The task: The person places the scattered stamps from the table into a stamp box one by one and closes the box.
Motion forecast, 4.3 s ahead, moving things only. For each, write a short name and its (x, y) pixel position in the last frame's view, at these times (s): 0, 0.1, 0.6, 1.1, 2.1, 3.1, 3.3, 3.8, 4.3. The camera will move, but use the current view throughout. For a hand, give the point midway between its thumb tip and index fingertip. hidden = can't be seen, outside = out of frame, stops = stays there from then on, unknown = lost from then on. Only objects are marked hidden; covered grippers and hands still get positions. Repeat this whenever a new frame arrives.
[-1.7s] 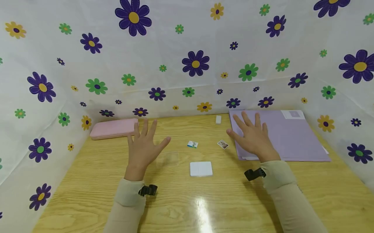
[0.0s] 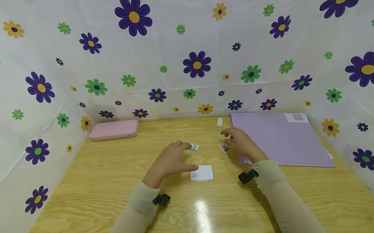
brown picture stamp: (224, 148) (224, 148) (224, 148) (223, 148) (224, 150) (218, 147) (216, 147) (207, 153) (199, 162)
left hand: (196, 156) (197, 158) (197, 165) (196, 171) stops
right hand: (222, 137) (223, 137) (222, 141) (222, 144) (223, 146) (219, 143) (217, 143) (209, 148) (201, 157)

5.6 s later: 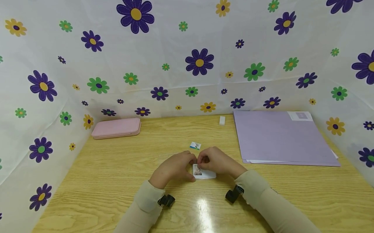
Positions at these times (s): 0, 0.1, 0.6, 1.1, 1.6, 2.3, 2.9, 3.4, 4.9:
white and teal stamp: (195, 146) (195, 146) (195, 146) (195, 146) (195, 146) (195, 146) (194, 146) (194, 145) (202, 148)
right hand: (199, 165) (199, 165) (199, 166) (200, 164) (200, 154) (199, 141) (197, 143) (198, 143) (204, 144)

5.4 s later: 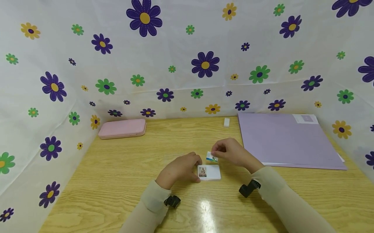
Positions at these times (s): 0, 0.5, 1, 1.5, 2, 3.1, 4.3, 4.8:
white and teal stamp: (212, 157) (215, 167) (214, 171) (214, 172) stops
left hand: (201, 171) (201, 171) (202, 171) (202, 171) (202, 171) (202, 172) (190, 159) (178, 157)
right hand: (212, 153) (214, 162) (212, 165) (212, 166) (212, 166) (211, 166) (197, 157) (189, 153)

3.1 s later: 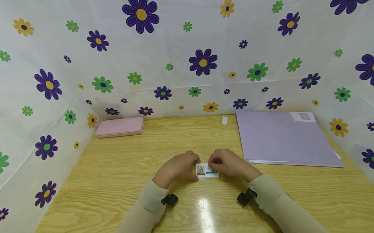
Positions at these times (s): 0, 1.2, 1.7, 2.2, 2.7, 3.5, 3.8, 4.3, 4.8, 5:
clear plastic box lid: hidden hidden (173, 159) (173, 159) (173, 159) (172, 160) (173, 160) (175, 158) (179, 159) (181, 160)
left hand: (199, 170) (188, 158) (176, 156) (167, 155) (166, 156) (168, 159) (168, 159) (170, 158) (173, 159) (176, 158)
right hand: (209, 164) (195, 155) (186, 152) (179, 153) (179, 155) (179, 158) (179, 157) (183, 156) (186, 157) (189, 157)

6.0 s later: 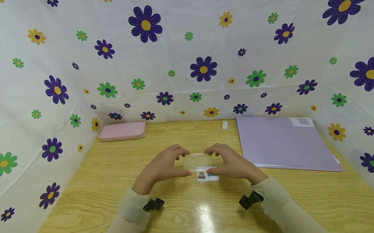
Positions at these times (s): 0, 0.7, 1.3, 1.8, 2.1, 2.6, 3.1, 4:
clear plastic box lid: (199, 162) (207, 164) (207, 168) (207, 171) stops
left hand: (192, 162) (200, 164) (201, 167) (201, 170) stops
right hand: (205, 160) (214, 162) (215, 167) (214, 170) stops

